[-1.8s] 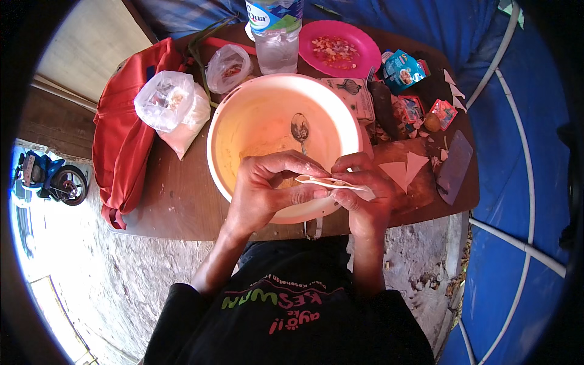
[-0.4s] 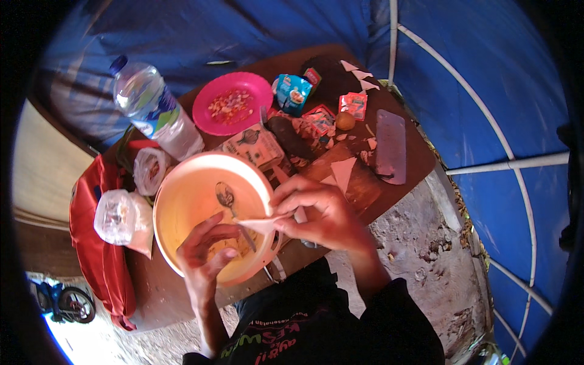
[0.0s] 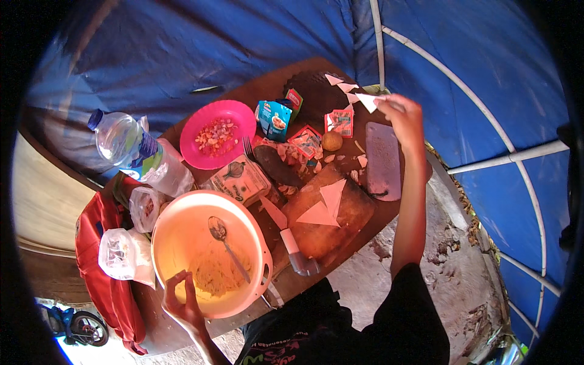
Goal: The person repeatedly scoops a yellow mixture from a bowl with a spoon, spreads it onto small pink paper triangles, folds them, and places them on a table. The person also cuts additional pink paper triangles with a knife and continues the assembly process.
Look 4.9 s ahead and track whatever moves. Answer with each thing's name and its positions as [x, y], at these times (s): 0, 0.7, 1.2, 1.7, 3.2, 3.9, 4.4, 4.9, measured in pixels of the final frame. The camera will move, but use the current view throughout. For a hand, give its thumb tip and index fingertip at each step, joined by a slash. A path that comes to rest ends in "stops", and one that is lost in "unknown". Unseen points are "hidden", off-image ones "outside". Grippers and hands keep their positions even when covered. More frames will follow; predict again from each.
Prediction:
folded pink triangle wrapper: [368, 101] [316, 77] stops
pink triangle wrapper: [318, 215] [318, 215] [318, 215] [312, 214] [155, 267] [162, 264] [165, 260] [164, 259]
knife with white and grey handle: [289, 239] [289, 239] [289, 239] [289, 239] [307, 230] [223, 261] [222, 267] [224, 280]
left hand: [186, 278]/[181, 273] [183, 281]/[183, 280] [173, 293]/[188, 290] [173, 296]/[195, 306] [159, 271]/[156, 259] [164, 268]/[163, 258] [166, 265]/[168, 255] [164, 264]/[166, 253]
right hand: [378, 101]/[378, 99] [322, 75]/[322, 72] [320, 55]/[321, 55] [320, 215]/[316, 201] [304, 244]/[311, 238] [225, 263]/[221, 252] [219, 270]/[220, 264] [220, 283]/[219, 278]

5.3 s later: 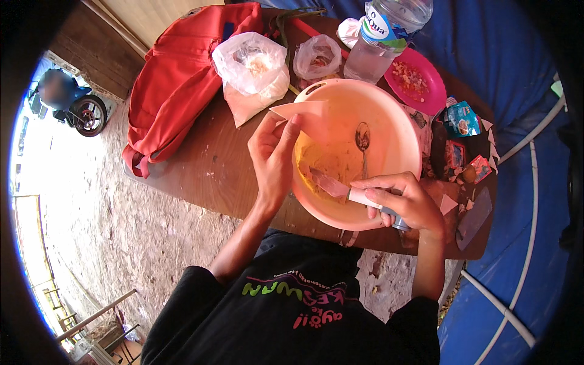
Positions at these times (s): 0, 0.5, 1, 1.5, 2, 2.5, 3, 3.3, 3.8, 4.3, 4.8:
pink triangle wrapper: [307, 114] [306, 113] [339, 129] [336, 131] [344, 141] [342, 137] [342, 149] [343, 152] [347, 148] [348, 145] [352, 149]
knife with white and grey handle: [355, 194] [403, 199] [412, 205] [416, 207] [394, 200] [389, 185] [397, 176] [407, 177] [397, 179] [384, 187] [380, 199]
left hand: [295, 117]/[301, 108] [297, 121]/[295, 116] [325, 138]/[339, 124] [318, 135]/[337, 118] [328, 145]/[348, 130] [325, 139]/[343, 124] [326, 141]/[343, 137] [324, 146]/[341, 144] [332, 142]/[347, 136] [331, 139]/[345, 130] [323, 134]/[350, 134]
right hand: [368, 192]/[354, 187] [420, 205]/[401, 199] [426, 219]/[409, 199] [429, 221]/[413, 200] [408, 210]/[392, 191] [393, 200]/[397, 177] [400, 194]/[404, 172] [412, 194]/[415, 172] [401, 198]/[407, 173] [388, 207]/[392, 181] [382, 219]/[387, 194]

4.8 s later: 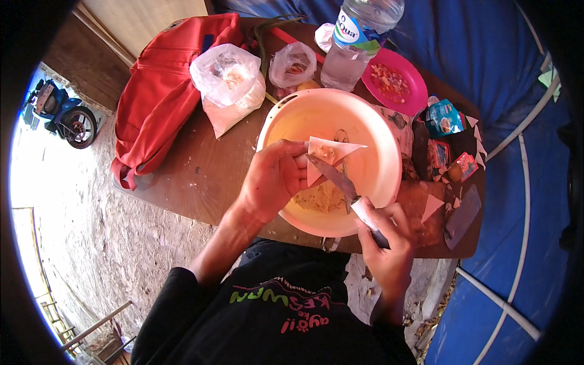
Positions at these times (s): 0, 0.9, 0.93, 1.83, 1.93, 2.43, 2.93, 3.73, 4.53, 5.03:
pink triangle wrapper: [327, 155] [339, 171] [340, 166] [340, 139] [338, 148] [338, 168] [338, 169] [335, 174] [333, 180] [329, 174]
knife with white and grey handle: [358, 203] [369, 225] [367, 221] [384, 234] [392, 221] [380, 200] [386, 201] [383, 193] [387, 204] [382, 196]
left hand: [297, 141]/[325, 139] [324, 154]/[339, 166] [325, 152]/[340, 164] [322, 128]/[342, 135] [319, 129]/[338, 137] [320, 147]/[337, 152] [317, 146]/[339, 149] [316, 152]/[335, 158] [307, 161]/[324, 165] [306, 156]/[326, 152]
right hand: [361, 223]/[363, 198] [372, 239]/[374, 213] [371, 238]/[373, 212] [381, 243]/[389, 218] [387, 231]/[395, 206] [380, 211]/[383, 185] [386, 211]/[390, 187] [387, 209]/[385, 187] [387, 216]/[389, 192] [380, 209]/[384, 182]

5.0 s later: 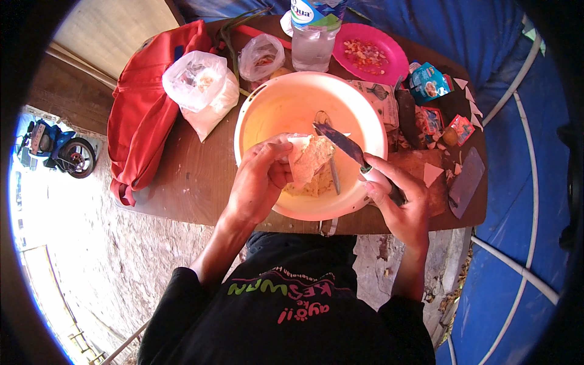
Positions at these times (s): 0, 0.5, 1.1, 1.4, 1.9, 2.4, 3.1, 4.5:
pink triangle wrapper: [308, 157] [306, 157] [304, 152] [327, 173] [327, 187] [330, 196] [331, 153] [363, 159]
knife with white and grey handle: [368, 171] [372, 173] [414, 183] [419, 170] [392, 160] [390, 159] [424, 182] [417, 173]
left hand: [281, 142]/[303, 136] [276, 140]/[300, 129] [281, 140]/[298, 131] [317, 162]/[332, 150] [322, 176]/[340, 165] [319, 189]/[336, 180] [315, 149]/[325, 126] [349, 180]/[350, 133]
right hand: [368, 184]/[367, 156] [375, 186]/[372, 159] [409, 189]/[414, 185] [422, 183]/[429, 162] [404, 171]/[399, 150] [400, 168]/[397, 147] [417, 183]/[423, 182] [361, 174]/[370, 150]

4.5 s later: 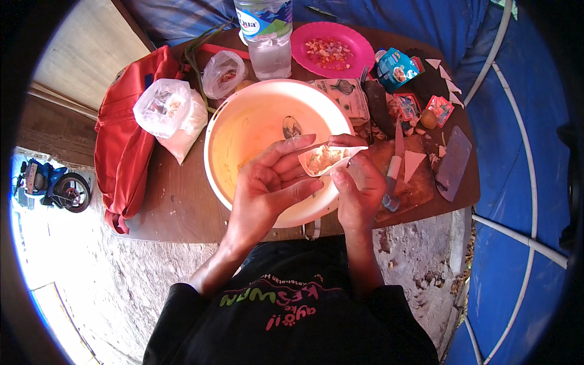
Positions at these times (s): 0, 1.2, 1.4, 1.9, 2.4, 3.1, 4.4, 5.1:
pink triangle wrapper: [327, 159] [306, 157] [309, 157] [309, 161] [310, 162] [300, 173] [458, 86] [413, 56]
left hand: [314, 183]/[309, 135] [299, 172]/[284, 139] [298, 171]/[286, 142] [296, 169]/[276, 133] [297, 169]/[275, 129] [289, 172]/[273, 132] [218, 160]/[221, 163] [221, 165]/[220, 167]
right hand: [327, 174]/[332, 149] [324, 160]/[333, 149] [324, 161]/[335, 150] [324, 163]/[336, 155] [324, 159]/[337, 149] [303, 183]/[308, 161] [467, 95]/[465, 92] [422, 52]/[418, 50]

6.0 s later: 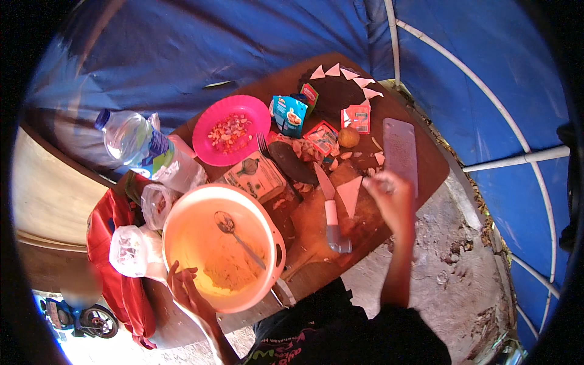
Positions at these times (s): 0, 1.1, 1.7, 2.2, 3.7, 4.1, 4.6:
pink triangle wrapper: [349, 193] [250, 277] [173, 264] [181, 256] [185, 264] stops
knife with white and grey handle: [330, 208] [330, 208] [338, 206] [241, 274] [249, 263] [244, 269] [258, 273]
left hand: [183, 273]/[192, 274] [223, 295]/[220, 275] [170, 273]/[165, 267] [178, 260]/[177, 256] [176, 264]/[189, 245] [183, 266]/[196, 247] [178, 267]/[189, 251]
right hand: [364, 179]/[371, 179] [284, 273]/[287, 264] [340, 222]/[349, 208] [249, 268]/[247, 260] [261, 270]/[253, 252] [259, 276]/[243, 258] [274, 279]/[254, 261]

